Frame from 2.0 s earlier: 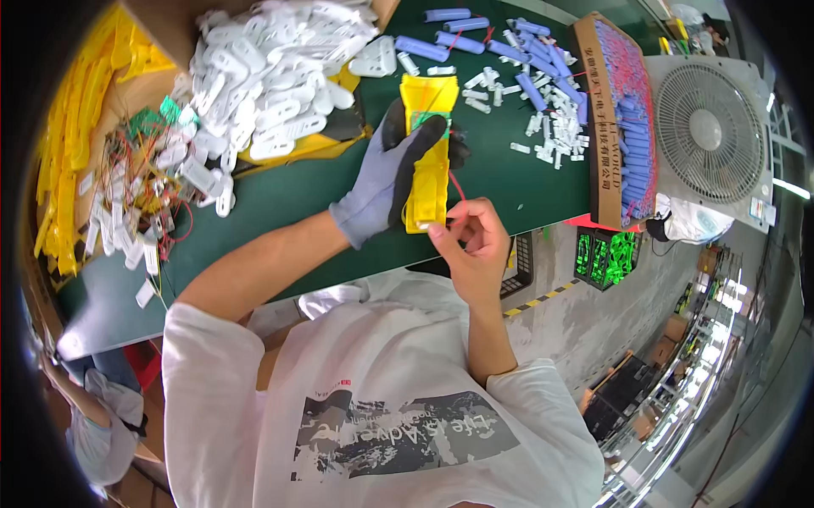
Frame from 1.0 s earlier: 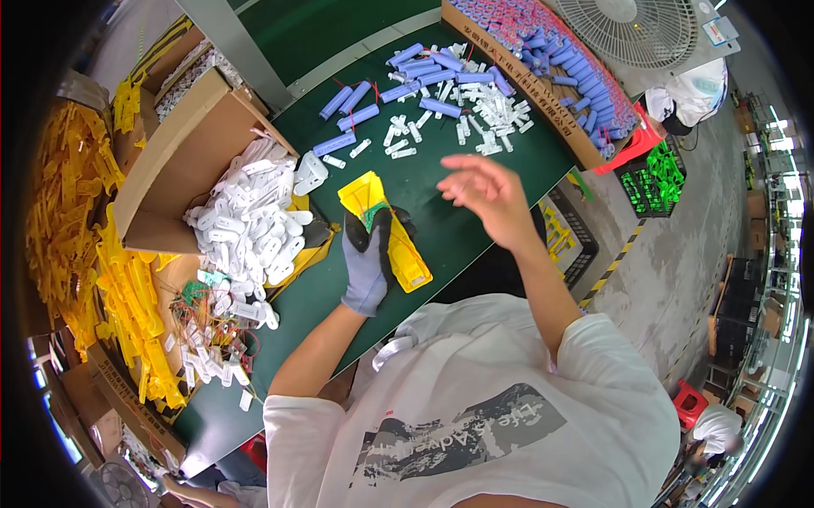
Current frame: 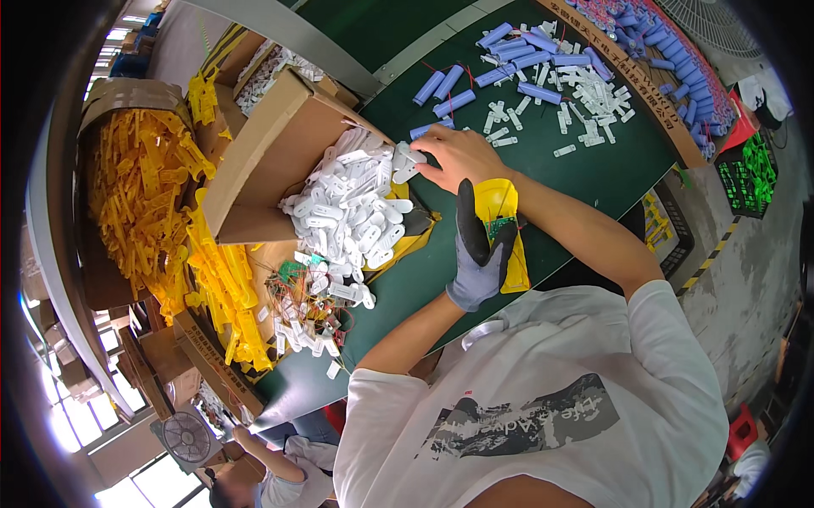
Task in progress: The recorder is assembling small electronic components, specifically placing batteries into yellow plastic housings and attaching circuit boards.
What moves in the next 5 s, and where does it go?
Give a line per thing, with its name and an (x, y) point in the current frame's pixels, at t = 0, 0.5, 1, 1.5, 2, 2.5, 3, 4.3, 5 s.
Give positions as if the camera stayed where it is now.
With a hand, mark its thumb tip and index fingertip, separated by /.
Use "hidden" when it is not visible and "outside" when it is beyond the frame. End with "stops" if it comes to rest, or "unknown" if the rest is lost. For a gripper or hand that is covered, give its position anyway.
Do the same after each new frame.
yellow plastic housing with circuit board: (504, 235) (458, 210) (475, 211) (479, 209) (482, 213) (477, 213) (473, 212) (439, 238) (467, 219)
white oval plastic piece: (412, 155) (451, 144) (484, 188) (490, 186) (491, 187) (484, 191) (481, 193) hidden hidden
left hand: (507, 232)/(463, 180) (453, 194)/(422, 169) (474, 199)/(465, 177) (481, 195)/(473, 173) (484, 198)/(474, 179) (477, 205)/(467, 184) (473, 203)/(463, 183) (427, 272)/(375, 259) (464, 226)/(460, 201)
right hand: (420, 164)/(419, 148) (468, 153)/(469, 147) (495, 204)/(492, 202) (493, 208)/(481, 179) (496, 213)/(485, 181) (491, 206)/(482, 179) (490, 209)/(479, 180) (491, 245)/(483, 222) (488, 226)/(492, 202)

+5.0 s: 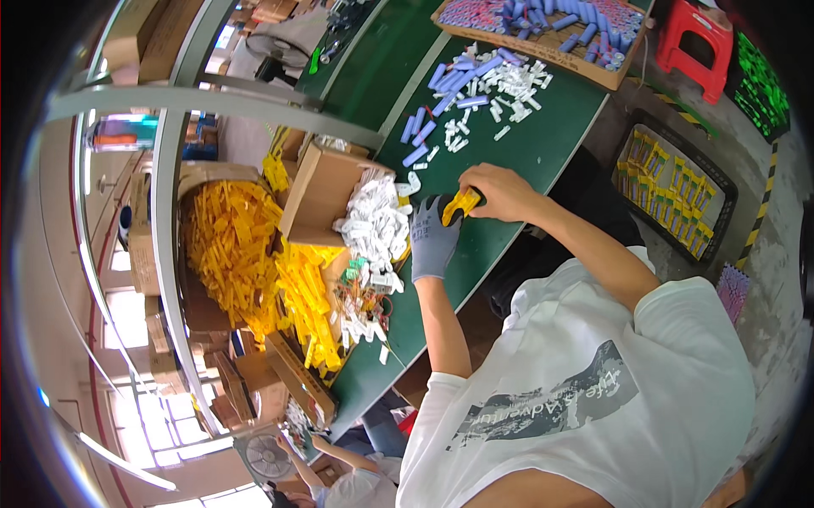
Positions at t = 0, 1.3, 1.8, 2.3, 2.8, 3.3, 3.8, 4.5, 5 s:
yellow plastic housing with circuit board: (455, 210) (472, 182) stops
blue cylindrical battery: (472, 102) (478, 102) (488, 164) (492, 168) (489, 169) (487, 177) stops
small white plastic clip: hidden hidden hidden hidden hidden hidden hidden (471, 116) (511, 125)
left hand: (456, 216)/(449, 198) (469, 197)/(463, 190) (479, 199)/(466, 182) (478, 201)/(467, 188) (477, 195)/(465, 184) (475, 196)/(461, 183) (482, 197)/(467, 182) (482, 196)/(469, 181) unknown
right hand: (473, 211)/(468, 191) (480, 106)/(474, 92) (492, 164)/(491, 156) (498, 174)/(486, 161) (497, 173)/(484, 166) (497, 176)/(479, 173) (496, 168)/(483, 161) (470, 114)/(469, 109) (508, 118)/(508, 112)

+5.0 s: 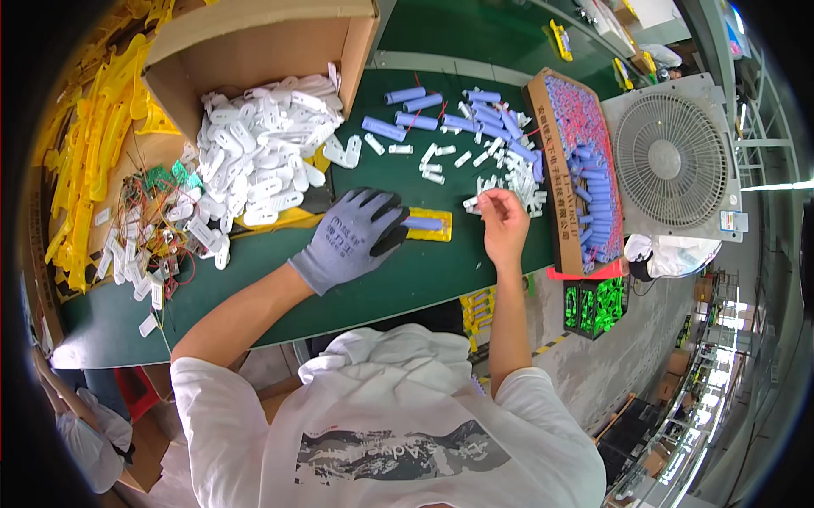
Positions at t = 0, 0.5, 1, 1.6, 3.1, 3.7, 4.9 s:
yellow plastic housing with circuit board: (405, 223) (405, 223) (407, 222) (408, 221) (511, 81) hidden hidden
blue cylindrical battery: (422, 223) (422, 224) (425, 224) (425, 222) (520, 98) hidden hidden
small white plastic clip: (473, 202) (534, 223) (456, 230) (452, 228) hidden hidden hidden
right hand: (480, 196)/(484, 192) (545, 224)/(540, 225) (463, 229)/(463, 222) (456, 218)/(458, 210) (505, 142)/(523, 128) (455, 76)/(471, 71) (432, 221)/(424, 215)

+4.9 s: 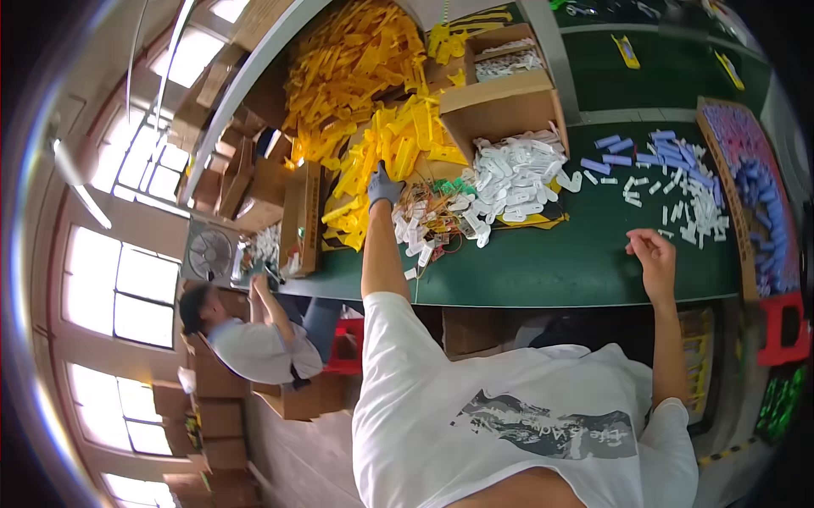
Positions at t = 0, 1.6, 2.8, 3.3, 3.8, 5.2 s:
yellow plastic housing: (379, 163) (463, 290) (515, 232) (534, 243) (552, 232) (581, 211)
green circuit board with wires: hidden hidden (573, 227) (592, 222) (621, 259) (583, 194)
left hand: (402, 183)/(379, 160) (473, 280)/(477, 260) (504, 221)/(523, 222) (534, 230)/(553, 223) (538, 210)/(568, 214) (569, 194)/(588, 201)
right hand: (630, 242)/(626, 238) (502, 287)/(507, 282) (549, 258)/(553, 243) (577, 255)/(574, 233) (592, 264)/(577, 258) (590, 196)/(591, 193)

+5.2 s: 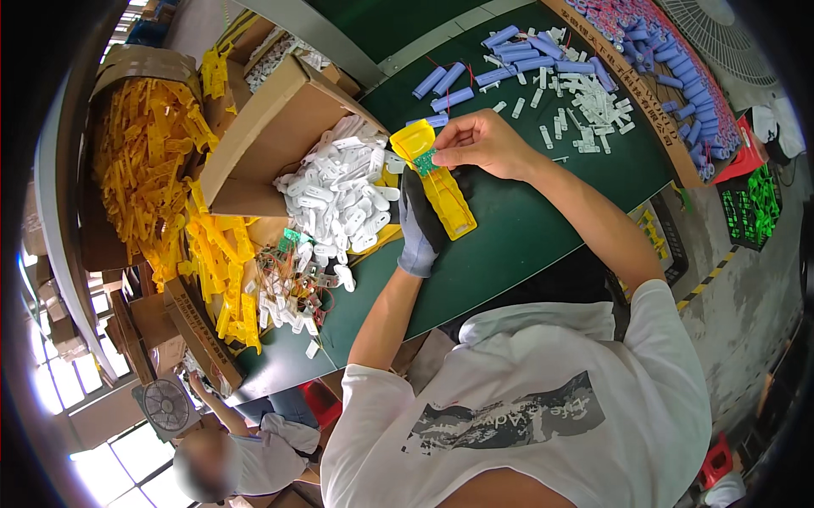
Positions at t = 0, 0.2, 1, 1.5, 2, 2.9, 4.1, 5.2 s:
yellow plastic housing: (435, 179) (434, 181) (429, 180) (434, 180) (437, 177) (438, 186) (461, 200) (451, 200)
blue cylindrical battery: (430, 121) (430, 121) (430, 121) (430, 121) (430, 121) (430, 121) (440, 88) (445, 87)
green circuit board with wires: (426, 163) (424, 168) (421, 166) (428, 164) (430, 160) (431, 171) (446, 185) hidden
left hand: (411, 170)/(438, 160) (420, 176)/(431, 162) (412, 174)/(428, 161) (419, 176)/(429, 163) (438, 186)/(430, 164) (433, 168)/(440, 168) (449, 200)/(421, 173) (464, 206)/(457, 187)
right hand: (436, 161)/(436, 154) (435, 166)/(433, 160) (441, 155)/(452, 155) (442, 162)/(453, 164) (444, 160)/(453, 162) (512, 106)/(515, 103) (442, 88)/(437, 82) (427, 76)/(421, 83)

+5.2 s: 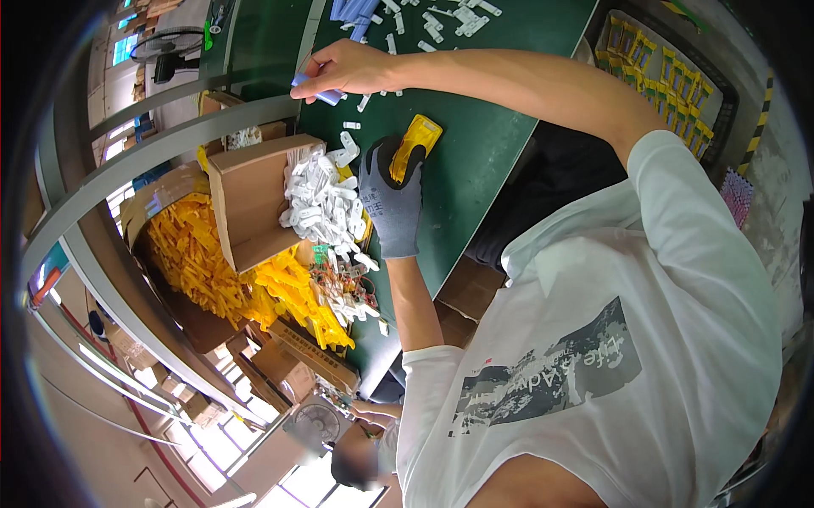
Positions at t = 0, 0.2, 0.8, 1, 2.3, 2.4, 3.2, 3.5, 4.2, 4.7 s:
yellow plastic housing: (403, 159) (404, 157) (403, 175) (407, 182) (414, 194) (413, 194) (421, 192) (417, 199) (386, 206) (412, 173)
blue cylindrical battery: (317, 89) (315, 99) (399, 157) (407, 160) (408, 186) (404, 194) (411, 193) (410, 192) (394, 213) (415, 208)
green circuit board with wires: hidden hidden hidden hidden hidden hidden hidden (416, 206) (368, 204) (404, 165)
left hand: (419, 156)/(401, 145) (416, 160)/(405, 153) (417, 168)/(402, 152) (418, 177)/(403, 165) (420, 206)/(410, 199) (417, 209)/(409, 200) (428, 205)/(415, 198) (433, 207)/(404, 194) (384, 213)/(344, 201) (422, 165)/(386, 143)
right hand: (294, 96)/(309, 95) (298, 113)/(308, 103) (409, 170)/(406, 153) (419, 172)/(416, 153) (433, 187)/(416, 178) (433, 184)/(417, 181) (443, 183)/(432, 178) (445, 180)/(433, 175) (431, 225)/(404, 202) (416, 69)/(414, 61)

